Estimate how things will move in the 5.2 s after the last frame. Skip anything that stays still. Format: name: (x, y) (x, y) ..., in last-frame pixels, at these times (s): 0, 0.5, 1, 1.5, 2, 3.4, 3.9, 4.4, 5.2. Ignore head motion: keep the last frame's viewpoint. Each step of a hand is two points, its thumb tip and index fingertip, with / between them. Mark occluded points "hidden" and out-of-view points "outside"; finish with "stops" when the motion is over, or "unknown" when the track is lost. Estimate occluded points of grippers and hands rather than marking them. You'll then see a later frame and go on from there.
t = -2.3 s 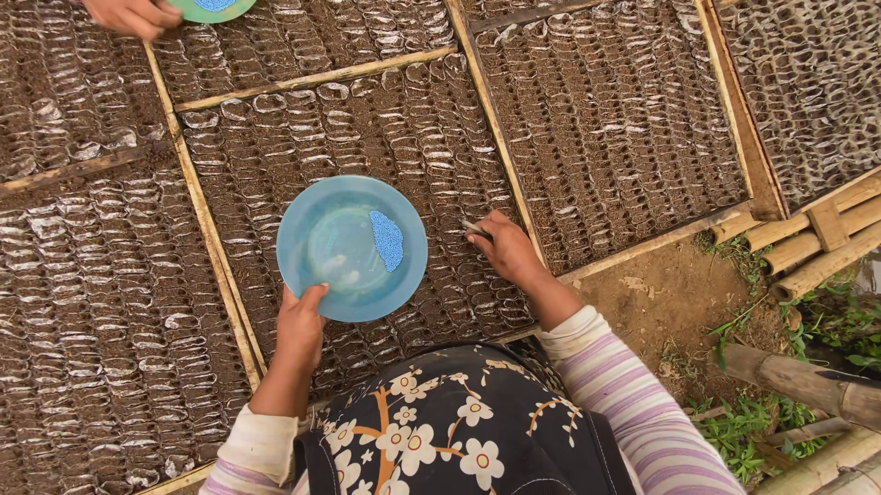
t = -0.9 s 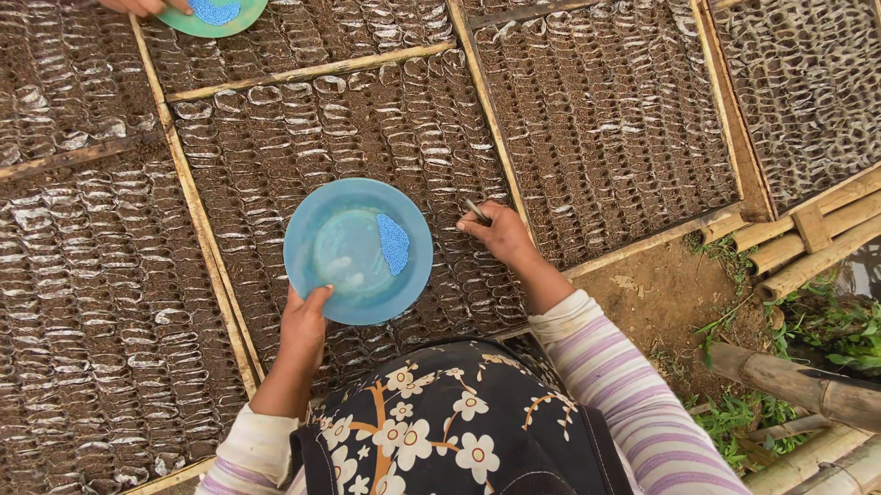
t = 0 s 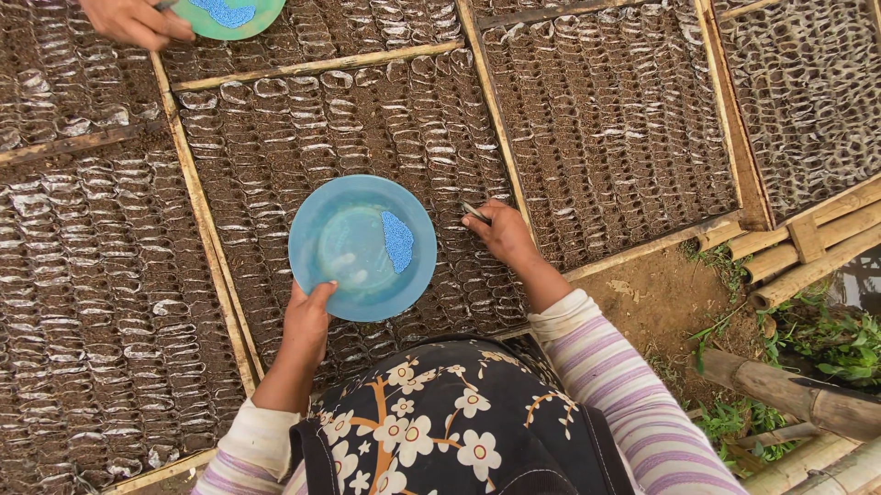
blue plastic bowl of seeds: (362, 249) (362, 248) (357, 245) (353, 245) (353, 245) (379, 267) (372, 254) (385, 254) (379, 253)
metal tweezers: (476, 213) (478, 206) (495, 202) (491, 204) (494, 208) (410, 270) (473, 200) (419, 259) (479, 183)
left hand: (337, 281)/(320, 263) (336, 282)/(320, 262) (332, 280)/(316, 260) (330, 279)/(309, 258) (328, 279)/(308, 259) (352, 298)/(340, 277) (345, 287)/(332, 267) (359, 286)/(345, 266) (354, 283)/(337, 263)
right hand: (472, 221)/(471, 223) (469, 215)/(469, 214) (492, 196)/(480, 205) (485, 204)/(479, 206) (492, 202)/(484, 208) (421, 260)/(424, 262) (462, 210)/(461, 206) (431, 256)/(421, 245) (460, 194)/(465, 194)

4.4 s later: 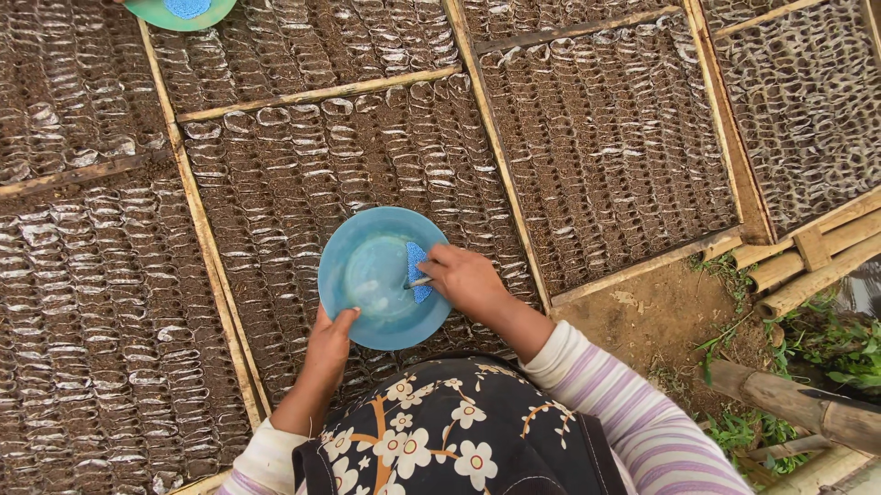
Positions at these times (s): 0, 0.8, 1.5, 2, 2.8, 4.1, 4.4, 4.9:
metal tweezers: (420, 282) (478, 206) (474, 204) (474, 203) (480, 197) (476, 189) (476, 188) (483, 180)
right hand: (431, 279)/(421, 268) (460, 217)/(464, 216) (461, 212)/(463, 214) (461, 212)/(463, 213) (462, 206)/(463, 206) (462, 195)/(462, 193) (460, 196)/(460, 194) (467, 196)/(466, 187)

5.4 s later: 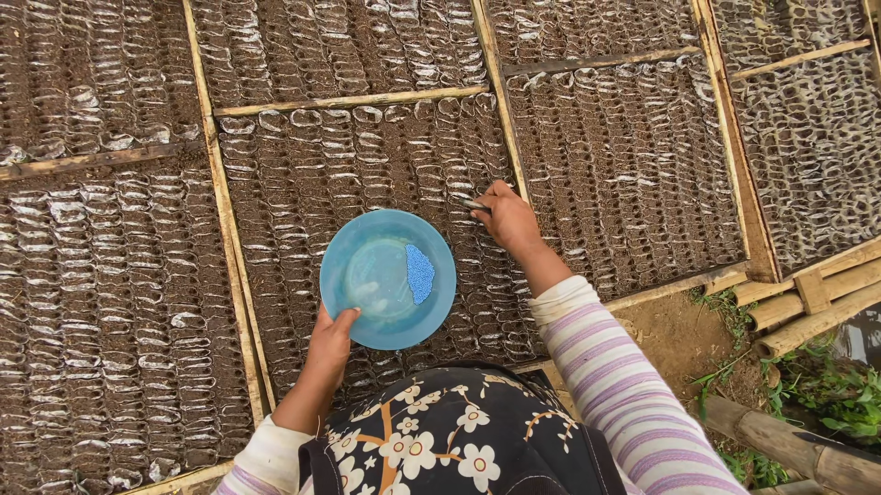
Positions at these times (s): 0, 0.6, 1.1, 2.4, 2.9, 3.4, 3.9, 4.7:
metal tweezers: (476, 205) (486, 196) (489, 195) (498, 192) (505, 193) (500, 194) (500, 193) (419, 282)
right hand: (477, 216)/(473, 209) (479, 203)/(479, 199) (481, 200)/(484, 200) (492, 188)/(483, 196) (513, 185)/(497, 191) (500, 189)/(488, 194) (493, 191)/(487, 192) (433, 277)/(428, 272)

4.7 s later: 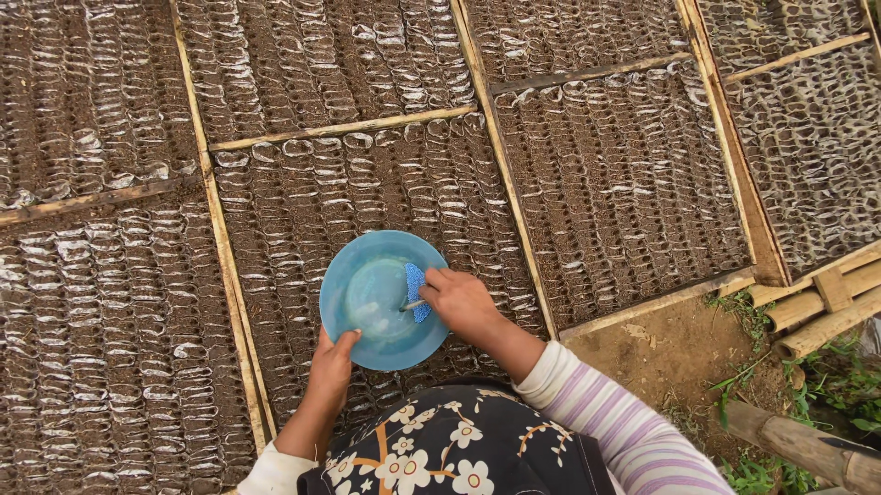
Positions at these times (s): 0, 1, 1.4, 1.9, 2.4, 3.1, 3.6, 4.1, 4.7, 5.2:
blue plastic bowl of seeds: (385, 300) (393, 301) (391, 314) (390, 324) (388, 318) (389, 306) stops
metal tweezers: (416, 304) (484, 198) (477, 198) (480, 190) (474, 187) (478, 185) (472, 181) (464, 192) (476, 180) (479, 173)
left hand: (356, 332)/(345, 309) (372, 341)/(349, 326) (374, 357)/(350, 341) (377, 369)/(352, 351) (372, 363)/(349, 342) (370, 349)/(350, 331) stops
right hand: (430, 298)/(425, 293) (469, 210)/(468, 210) (463, 207)/(464, 210) (465, 200)/(463, 200) (461, 197)/(456, 197) (465, 200)/(461, 194) (463, 194)/(457, 187) (458, 205)/(461, 194) (467, 192)/(471, 189) (474, 171)/(466, 180)

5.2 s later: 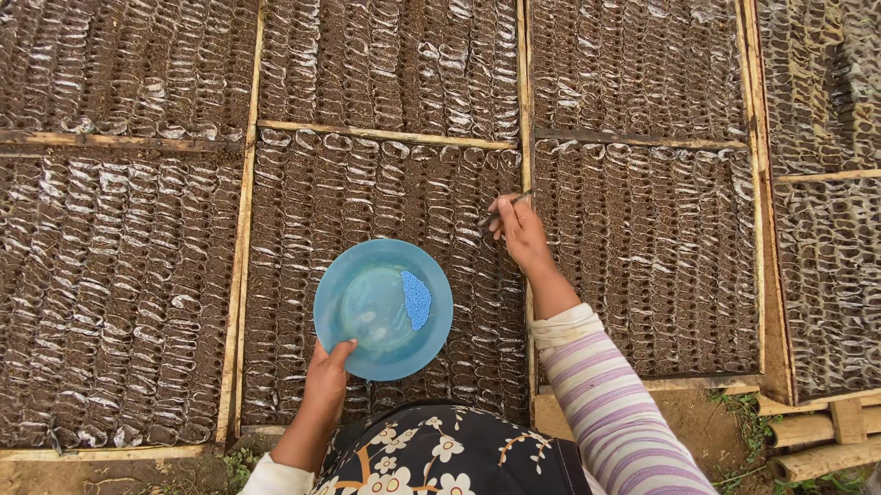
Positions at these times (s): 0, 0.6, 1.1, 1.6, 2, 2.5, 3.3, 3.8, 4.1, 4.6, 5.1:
blue plastic bowl of seeds: (383, 309) (383, 308) (384, 307) (384, 309) (386, 309) (386, 311) (390, 309) (404, 304) (405, 305) (412, 291) (403, 275)
metal tweezers: (504, 208) (484, 215) (501, 209) (488, 212) (496, 209) (506, 213) (512, 213) (434, 307) (432, 306) (439, 294) (494, 216)
left hand: (353, 342)/(342, 321) (353, 341)/(342, 320) (355, 341)/(341, 320) (354, 343)/(342, 322) (355, 343)/(344, 322) (357, 344)/(345, 321) (360, 342)/(349, 320) (373, 335)/(363, 311) (376, 334)/(363, 314) (383, 319)/(373, 300) (375, 303)/(362, 287)
right hand: (499, 204)/(490, 211) (477, 212)/(469, 217) (491, 209)/(485, 209) (481, 212)/(476, 212) (488, 207)/(483, 210) (498, 213)/(494, 214) (509, 209)/(502, 212) (448, 303)/(442, 289) (440, 299)/(442, 296) (443, 297)/(451, 292) (484, 225)/(484, 223)

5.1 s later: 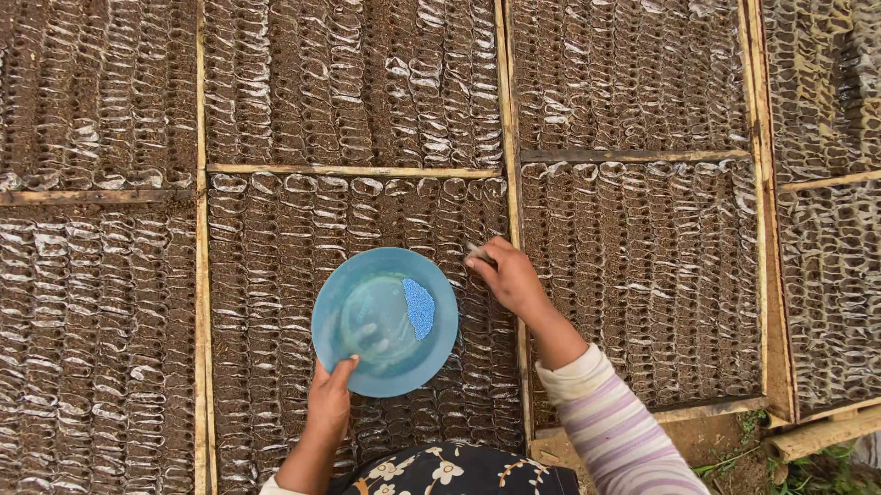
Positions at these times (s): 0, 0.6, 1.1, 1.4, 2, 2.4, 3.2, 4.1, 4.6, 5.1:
blue plastic bowl of seeds: (384, 322) (375, 328) (373, 331) stops
metal tweezers: (479, 253) (479, 244) (477, 235) (479, 235) (477, 234) (483, 225) (480, 228) (483, 225) (490, 216) (492, 214)
left hand: (354, 359)/(341, 336) (345, 367)/(329, 344) (342, 372)/(327, 348) stops
right hand: (469, 265)/(469, 260) (468, 256)/(468, 251) (462, 244)/(464, 242) (463, 244)/(465, 241) (463, 246)/(467, 245) (468, 234)/(468, 233) (465, 236)/(467, 239) (467, 233)/(467, 232) stops

